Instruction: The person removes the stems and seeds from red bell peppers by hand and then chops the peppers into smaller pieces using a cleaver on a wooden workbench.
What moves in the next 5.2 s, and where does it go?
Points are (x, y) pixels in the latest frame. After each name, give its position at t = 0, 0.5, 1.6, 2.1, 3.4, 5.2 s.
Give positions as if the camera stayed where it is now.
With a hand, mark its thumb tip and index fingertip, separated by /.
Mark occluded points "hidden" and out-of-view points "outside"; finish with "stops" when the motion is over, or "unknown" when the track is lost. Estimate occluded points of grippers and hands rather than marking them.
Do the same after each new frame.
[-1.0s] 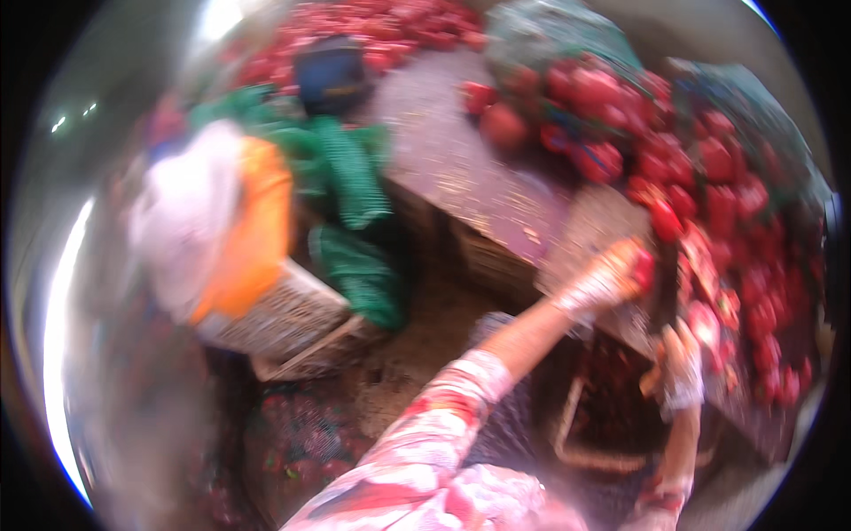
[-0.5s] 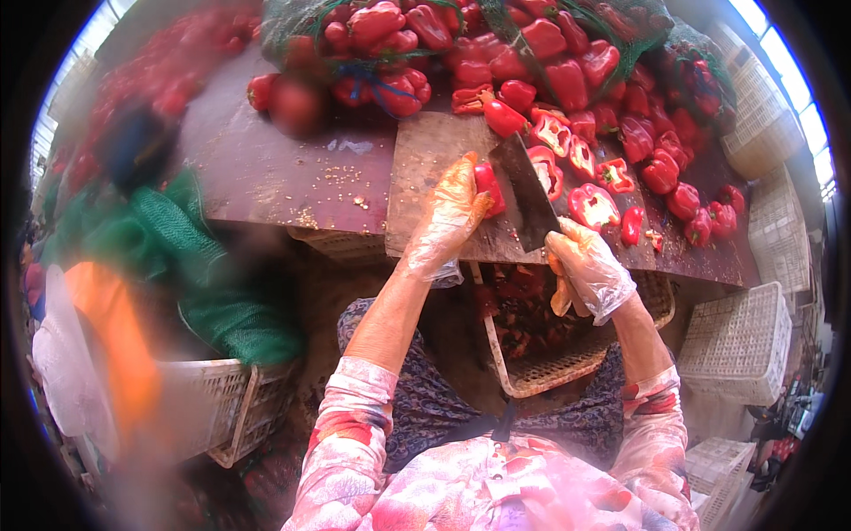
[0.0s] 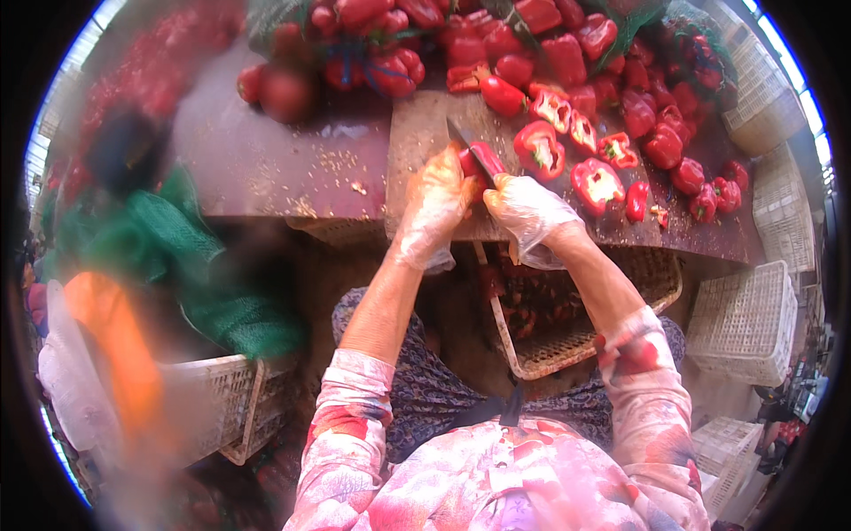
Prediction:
cleaver: (472, 154) (490, 164) (516, 171) (525, 173) (503, 132) (467, 125)
small red bell pepper: (479, 162) (550, 141) stops
large red bell pepper: (395, 72) (395, 72) (395, 72) (407, 76) (463, 122) (446, 134)
left hand: (483, 177)/(474, 156) (429, 133)/(419, 104) (300, 129)/(300, 104) (395, 107)/(387, 70) (460, 121)/(429, 94) (439, 138)/(419, 119)
right hand: (496, 199)/(506, 203) (524, 208)/(524, 213) (547, 212)/(545, 213) (551, 217)/(551, 218) (513, 190)/(511, 159) (449, 176)/(457, 171)

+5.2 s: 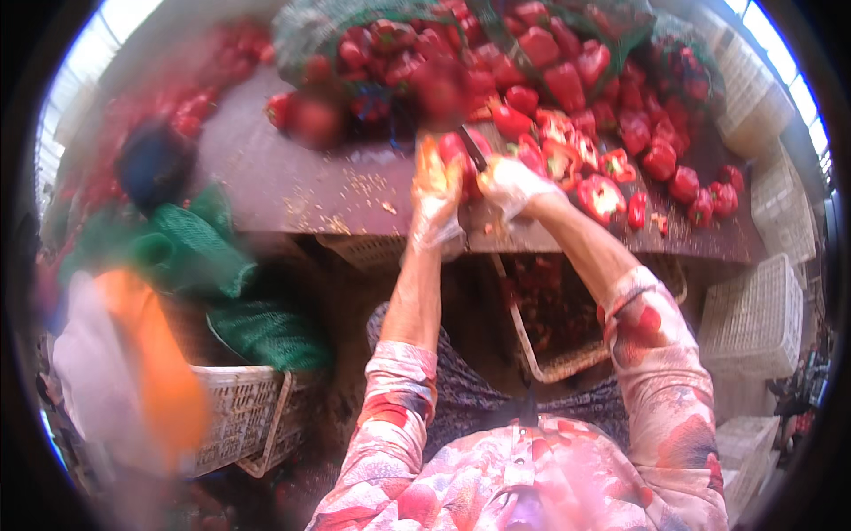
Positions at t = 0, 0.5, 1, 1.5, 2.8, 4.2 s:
cleaver: (473, 150) (481, 180) (496, 143) (498, 153) (532, 106) (510, 191)
large red bell pepper: (456, 159) (448, 162) (445, 158) (431, 136) stops
red bell pepper: (440, 96) (440, 96) (440, 96) (428, 90) (470, 185) (455, 177)
left hand: (449, 163)/(429, 147) (450, 165)/(414, 144) (450, 154)/(405, 132) (442, 102)/(427, 80) (461, 194)/(452, 162) (331, 137)/(295, 118)
right hand: (460, 197)/(467, 193) (494, 226)/(500, 219) (503, 179)/(510, 179) (513, 197)/(515, 201) (541, 186)/(539, 181) (535, 236)/(533, 223)

